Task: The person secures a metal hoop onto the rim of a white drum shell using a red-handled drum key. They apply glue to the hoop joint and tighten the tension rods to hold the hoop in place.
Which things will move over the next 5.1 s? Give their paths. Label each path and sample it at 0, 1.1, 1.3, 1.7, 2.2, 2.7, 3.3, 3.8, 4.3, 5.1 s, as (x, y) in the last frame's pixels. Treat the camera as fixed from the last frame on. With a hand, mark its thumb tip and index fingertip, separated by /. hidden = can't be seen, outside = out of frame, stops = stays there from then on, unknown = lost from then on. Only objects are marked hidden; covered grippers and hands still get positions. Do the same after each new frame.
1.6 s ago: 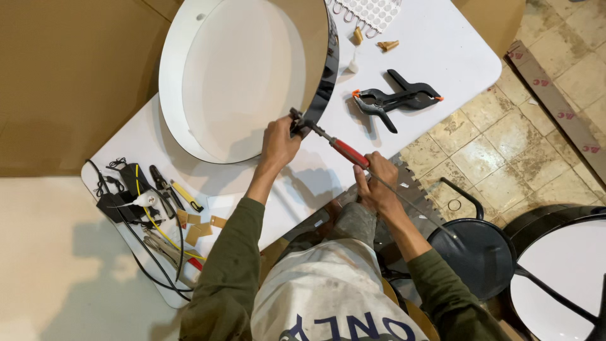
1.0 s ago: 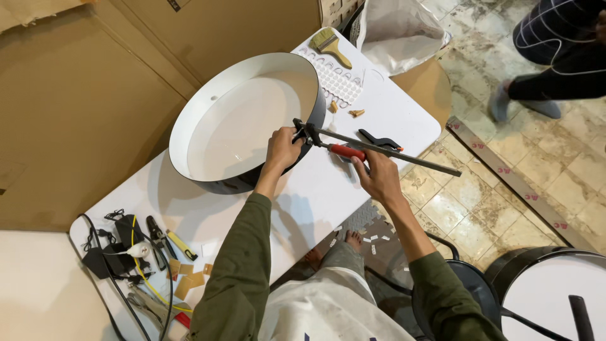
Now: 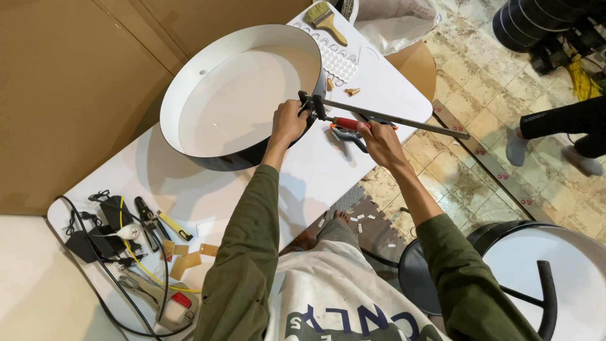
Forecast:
round drum shell, white inside and black outside: (242, 96) (241, 98) (241, 99) (241, 99) (241, 99) (240, 110) (237, 122) stops
red-handled bar clamp: (355, 121) (354, 125) (353, 128) (354, 131) (351, 131) (343, 168) (323, 202) (329, 194) stops
left hand: (306, 112)/(300, 103) (306, 115)/(301, 108) (304, 117)/(299, 108) (305, 121)/(300, 111) (303, 121)/(298, 111) (299, 149)/(299, 142) (290, 181)/(290, 177) (298, 175)/(297, 167) (272, 220)/(265, 207) (302, 298)/(303, 298)
right hand: (360, 125)/(365, 140) (356, 130)/(367, 140) (353, 140)/(362, 137) (353, 144)/(363, 147) (351, 140)/(361, 150) (342, 177)/(350, 186) (339, 218)/(328, 210) (361, 200)/(353, 196) (345, 219)/(337, 195) (322, 203)/(308, 185)

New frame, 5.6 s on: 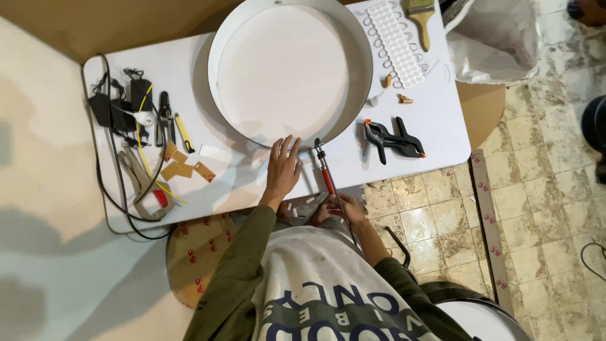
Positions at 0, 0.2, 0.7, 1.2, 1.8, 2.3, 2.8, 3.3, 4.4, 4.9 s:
small white glue bottle with thin nozzle: (374, 100) (374, 100) (374, 100) (374, 100) (374, 100) (374, 100) (374, 100) (374, 100) (355, 163) (348, 173)
left hand: (297, 162)/(300, 141) (301, 165)/(302, 146) (302, 170)/(301, 145) (293, 173)/(292, 149) (294, 177)/(291, 156) (289, 174)/(290, 155) (281, 166)/(285, 153) (291, 169)/(288, 152) (295, 174)/(287, 150) (303, 163)/(298, 150)
right hand: (331, 195)/(330, 197) (332, 192)/(331, 195) (335, 185)/(327, 194) (341, 180)/(339, 175) (329, 162)/(318, 143) (325, 162)/(314, 144) (324, 163)/(317, 143) (374, 108)/(388, 87) (347, 167)/(344, 162) (344, 181)/(343, 163)

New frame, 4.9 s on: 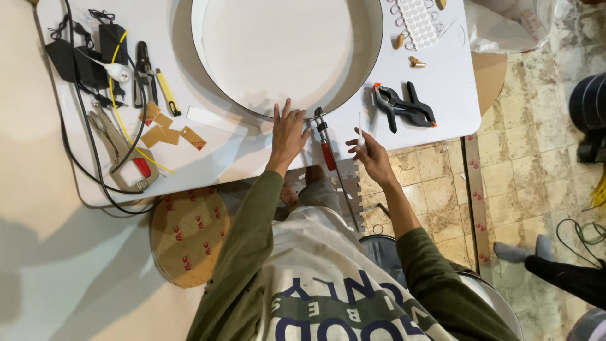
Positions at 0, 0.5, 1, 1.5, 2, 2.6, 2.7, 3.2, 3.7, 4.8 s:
small white glue bottle with thin nozzle: (361, 140) (362, 135) (360, 131) (368, 129) (371, 121) (379, 115) (378, 115) stops
left hand: (309, 128)/(305, 114) (318, 121)/(316, 104) (323, 117)/(324, 108) (322, 114)/(323, 104) stops
right hand: (356, 148)/(356, 129) (359, 142)/(358, 131) (359, 136)/(352, 124) (368, 134)/(361, 121) (371, 125)/(366, 117) (384, 113)/(382, 122) (383, 112)/(377, 117) (381, 112)/(374, 111) (378, 116)/(374, 111) (371, 116)/(368, 110)

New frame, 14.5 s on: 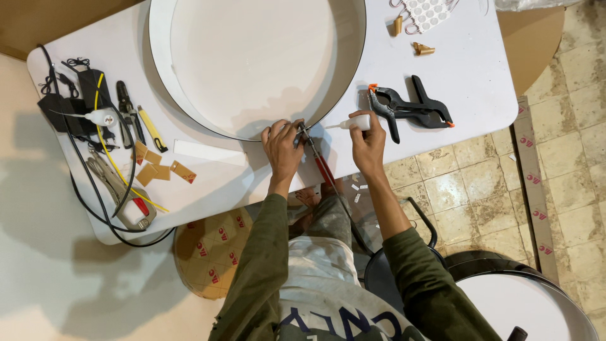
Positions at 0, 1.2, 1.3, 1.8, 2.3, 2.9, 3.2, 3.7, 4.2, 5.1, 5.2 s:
small white glue bottle with thin nozzle: (357, 123) (355, 122) (355, 122) (357, 122) (362, 122) (359, 123) (372, 130) (358, 136) (353, 131) (345, 125) (345, 125)
right hand: (354, 128)/(350, 118) (354, 127)/(348, 118) (354, 127)/(348, 118) (356, 127)/(350, 118) (359, 127)/(354, 117) (356, 128)/(351, 118) (364, 135)/(367, 121) (350, 139)/(358, 132) (345, 133)/(353, 127) (370, 149)/(373, 141) (344, 145)/(342, 141)

